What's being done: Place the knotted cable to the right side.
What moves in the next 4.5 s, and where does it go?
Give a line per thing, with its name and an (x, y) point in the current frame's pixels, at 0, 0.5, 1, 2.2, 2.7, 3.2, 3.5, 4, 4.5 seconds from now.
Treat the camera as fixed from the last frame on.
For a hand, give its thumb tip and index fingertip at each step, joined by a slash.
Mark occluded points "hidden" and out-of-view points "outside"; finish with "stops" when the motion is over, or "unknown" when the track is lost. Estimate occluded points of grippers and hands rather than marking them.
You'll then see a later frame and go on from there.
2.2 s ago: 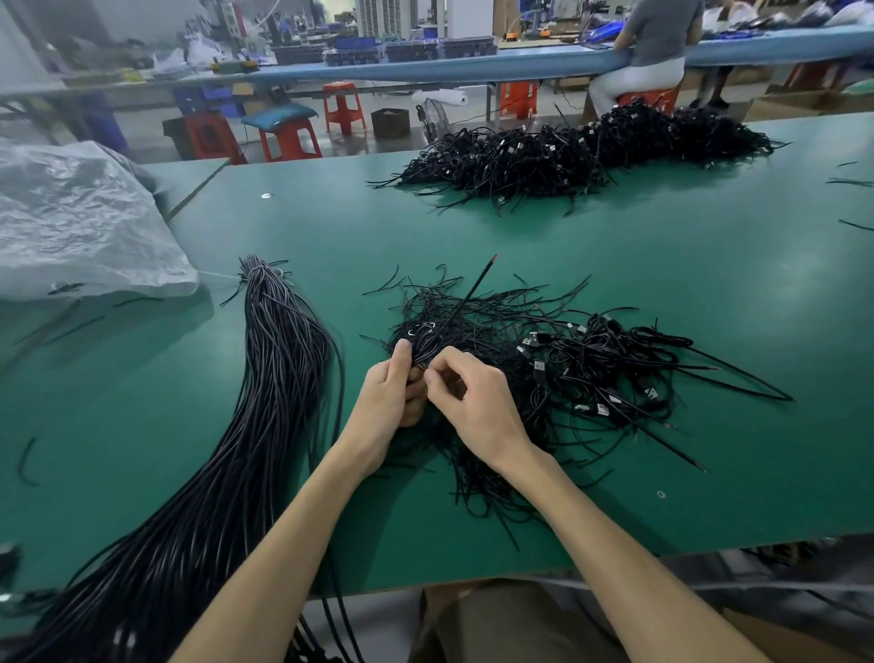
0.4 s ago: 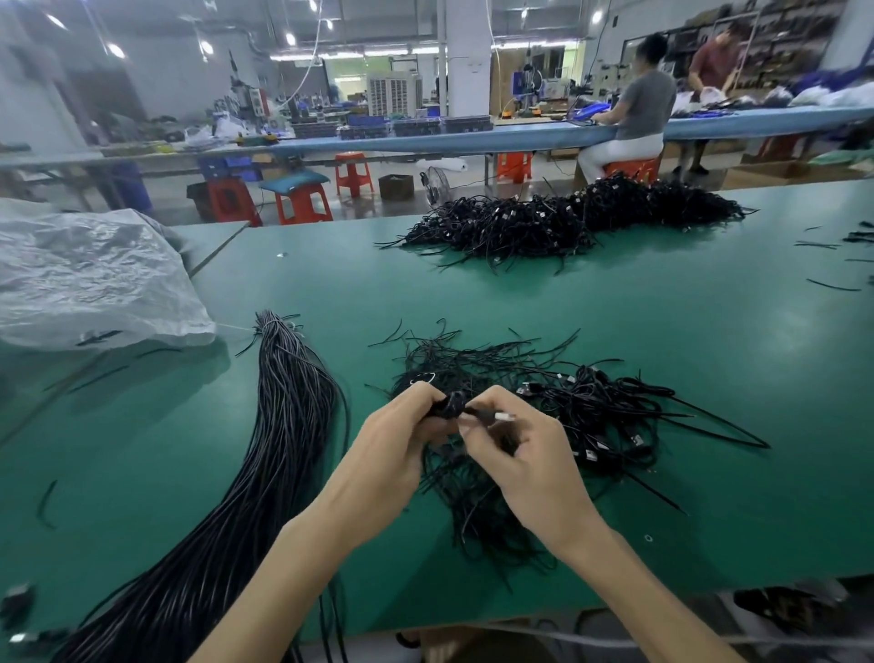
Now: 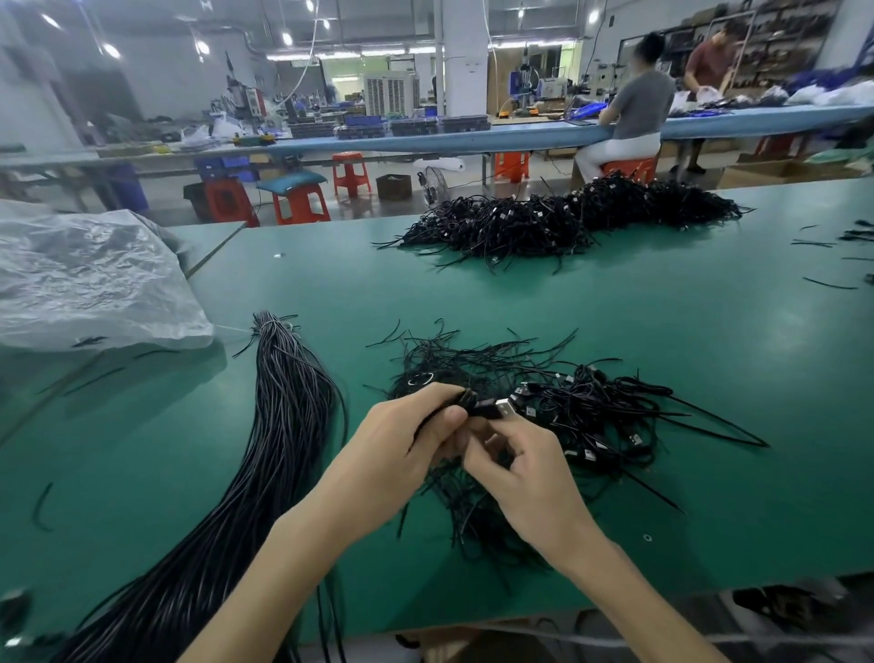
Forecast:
black USB cable: (464, 405) (440, 443) (451, 434) (445, 475) (451, 465) (459, 444) (451, 422) (573, 383) (597, 374)
pile of coiled black cables: (598, 416) (598, 416) (598, 416) (598, 416) (598, 416) (598, 416) (598, 416) (598, 417) (624, 394)
left hand: (459, 408)/(470, 410) (454, 414)/(463, 446) (433, 440)/(459, 399) (444, 439)/(461, 406) (427, 465)/(455, 450) (460, 420)/(441, 482) (449, 387)/(443, 431) (372, 428)/(363, 434) (335, 450)/(320, 447)
right hand: (459, 433)/(442, 445) (464, 446)/(472, 458) (468, 453)/(474, 460) (468, 460)/(478, 476) (470, 463)/(475, 471) (477, 440)/(487, 465) (469, 440)/(468, 427) (568, 386)/(580, 395) (616, 373)/(630, 375)

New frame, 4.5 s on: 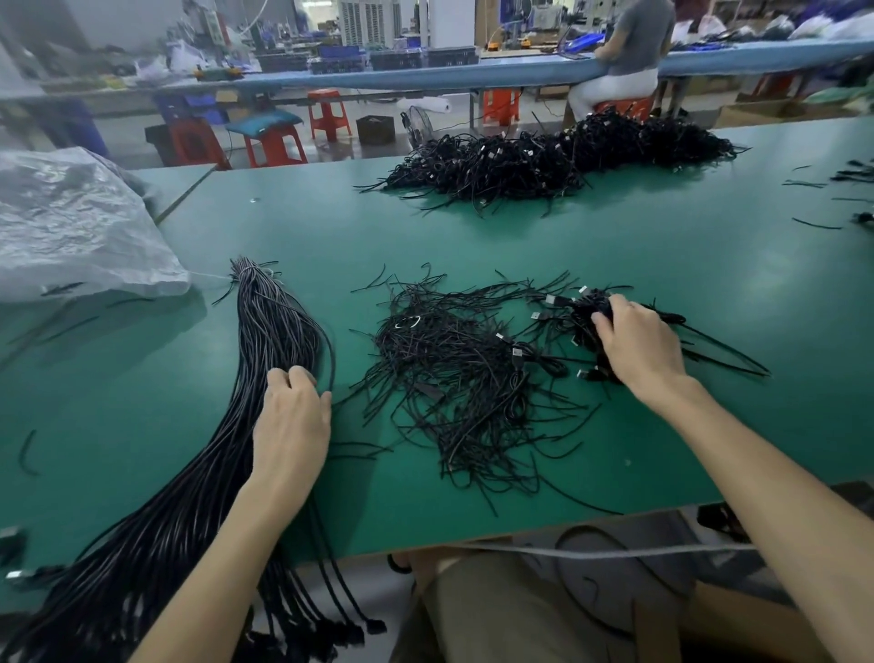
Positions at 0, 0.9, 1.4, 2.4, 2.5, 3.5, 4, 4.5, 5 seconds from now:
black USB cable: hidden hidden hidden (426, 406) (451, 370) (421, 385) (428, 362) (408, 408) (429, 408)
left hand: (323, 391)/(307, 388) (321, 388)/(300, 402) (324, 395)/(308, 415) (378, 416)/(368, 482) (364, 423)/(350, 492) (407, 385)/(416, 397) (370, 350)/(419, 367) (383, 347)/(418, 335) (409, 379)/(423, 463)
right hand: (603, 311)/(616, 313) (488, 389)/(489, 362) (479, 410)/(476, 385) (460, 389)/(435, 384) (483, 355)/(459, 350) (435, 416)/(450, 326) (463, 368)/(446, 400) (423, 424)/(421, 445) (459, 376)/(510, 428)

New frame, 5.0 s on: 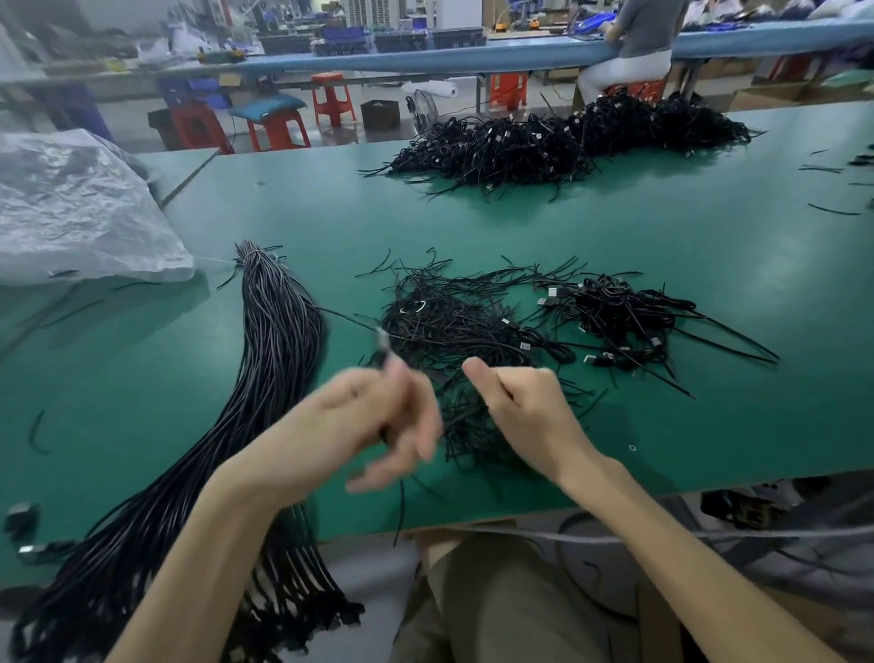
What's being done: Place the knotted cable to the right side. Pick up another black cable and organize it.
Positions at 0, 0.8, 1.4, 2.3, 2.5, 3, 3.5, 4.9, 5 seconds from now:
black USB cable: (434, 390) (427, 382) (468, 416) (398, 369) (445, 391) (430, 374) (401, 378) (436, 413) (442, 402)
left hand: (414, 359)/(428, 444) (412, 337)/(471, 332) (497, 417)/(471, 481) (379, 314)/(387, 350) (481, 386)/(465, 456) (433, 339)/(472, 350) (390, 338)/(427, 329) (449, 421)/(432, 424) (452, 405)/(430, 422)
right hand: (465, 359)/(515, 412) (436, 358)/(436, 325) (495, 331)/(481, 327) (485, 349)/(484, 327) (493, 317)/(486, 309) (440, 348)/(451, 327) (406, 378)/(416, 375) (467, 411)/(446, 414) (467, 403)/(453, 406)

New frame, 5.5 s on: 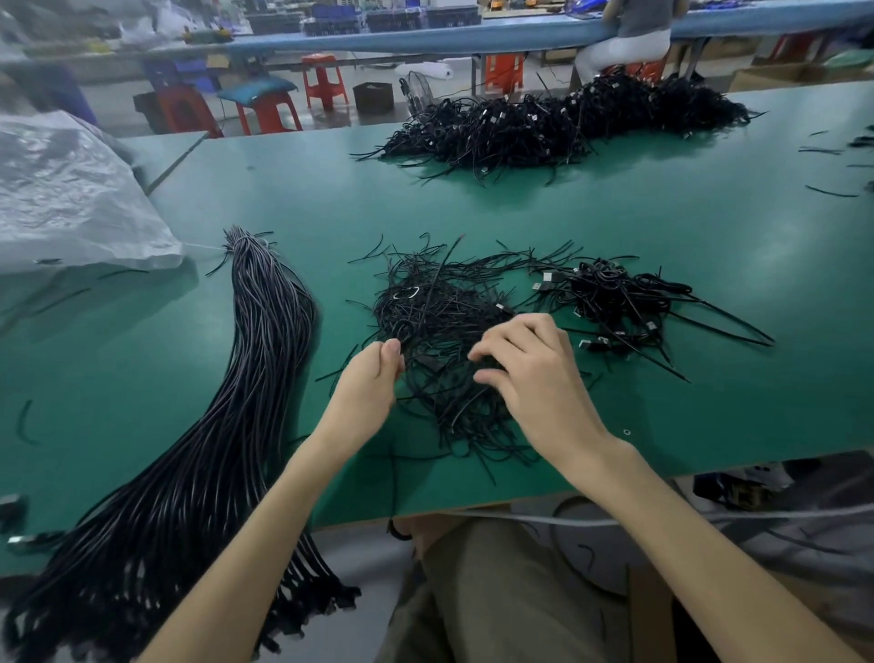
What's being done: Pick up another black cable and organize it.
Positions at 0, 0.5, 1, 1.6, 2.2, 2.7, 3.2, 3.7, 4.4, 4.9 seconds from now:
black USB cable: (402, 353) (403, 354) (404, 356) (412, 359) (409, 363) (411, 364) (395, 365) (388, 363) (380, 369) (380, 358)
black twist tie: hidden hidden (450, 344) (414, 355) (404, 375) (398, 381) (400, 373) (393, 374) (390, 370) (386, 365)
left hand: (392, 339)/(390, 377) (395, 343)/(401, 379) (397, 346)/(403, 382) (407, 349)/(413, 388) (397, 346)/(401, 387) (396, 359)/(415, 389) (384, 359)/(376, 386) (380, 362)/(368, 385) (375, 364)/(364, 395) (369, 350)/(350, 384)
right hand: (478, 378)/(476, 355) (448, 377)/(457, 373) (455, 337)/(461, 351) (418, 347)/(448, 344) (403, 372)/(429, 347) (396, 390)/(388, 360) (403, 378)/(415, 378) (395, 374)/(407, 353) (392, 373)/(399, 378) (390, 371)/(402, 386)

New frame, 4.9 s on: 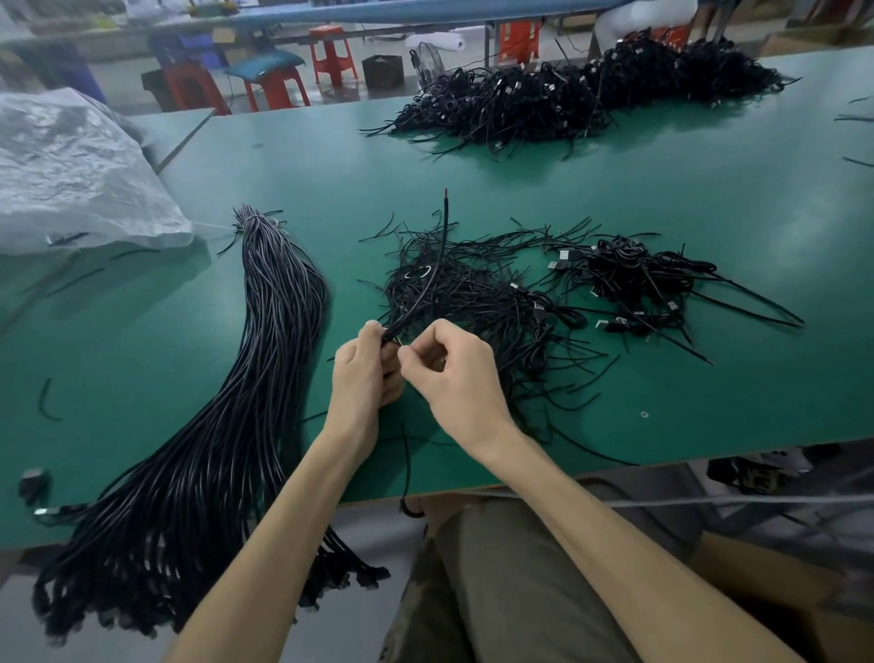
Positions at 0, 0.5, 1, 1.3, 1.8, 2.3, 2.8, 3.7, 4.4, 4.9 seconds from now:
black USB cable: (392, 338) (407, 327) (440, 356) (457, 361) (441, 344) (444, 325) (470, 325) (463, 315) (459, 355) (464, 370)
black twist tie: (399, 344) (423, 329) (453, 342) (463, 344) (456, 337) hidden hidden hidden hidden hidden
left hand: (381, 329)/(363, 364) (398, 302)/(396, 350) (419, 340)/(432, 287) (418, 375)/(476, 335) (430, 346)/(457, 330) (443, 331)/(442, 316) (467, 300)/(463, 304) (455, 317)/(464, 311) (455, 337)/(431, 375) (461, 352)/(454, 392)
right hand: (402, 350)/(415, 366) (430, 329)/(446, 347) (457, 340)/(470, 357) (468, 347)/(477, 354) (459, 336)/(476, 356) (459, 351)/(485, 359) (501, 331)/(498, 354) (490, 327)/(501, 350) (475, 363)/(477, 384) (458, 368)/(467, 343)

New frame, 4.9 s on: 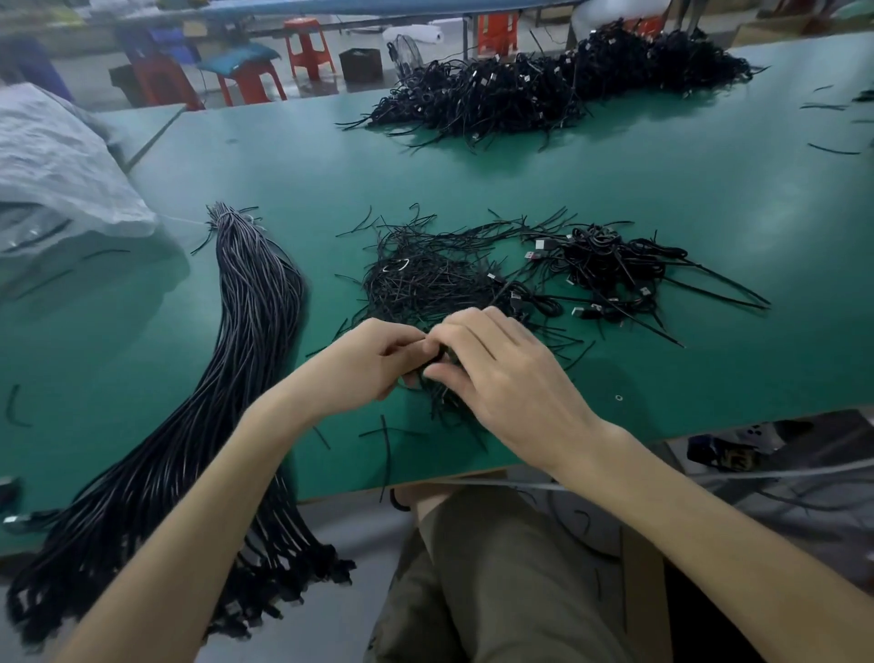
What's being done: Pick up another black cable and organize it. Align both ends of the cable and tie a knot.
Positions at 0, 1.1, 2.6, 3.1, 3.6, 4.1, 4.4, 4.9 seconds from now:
black USB cable: (434, 358) (536, 287) stops
black USB cable: hidden hidden (441, 293) (408, 334) (390, 352) (395, 344) (456, 364) (413, 337)
left hand: (436, 343)/(429, 381) (260, 362)/(253, 357) (369, 313)/(391, 283) (380, 308)/(416, 303) (354, 264)/(386, 298) (383, 269)/(423, 312) (464, 417)/(459, 452) (389, 284)/(461, 286)
right hand: (432, 358)/(441, 333) (550, 306)/(553, 280) (483, 325)/(492, 270) (425, 340)/(434, 381) (412, 362)/(429, 423) (408, 380)/(434, 433) (458, 299)/(462, 345) (434, 303)/(427, 292)

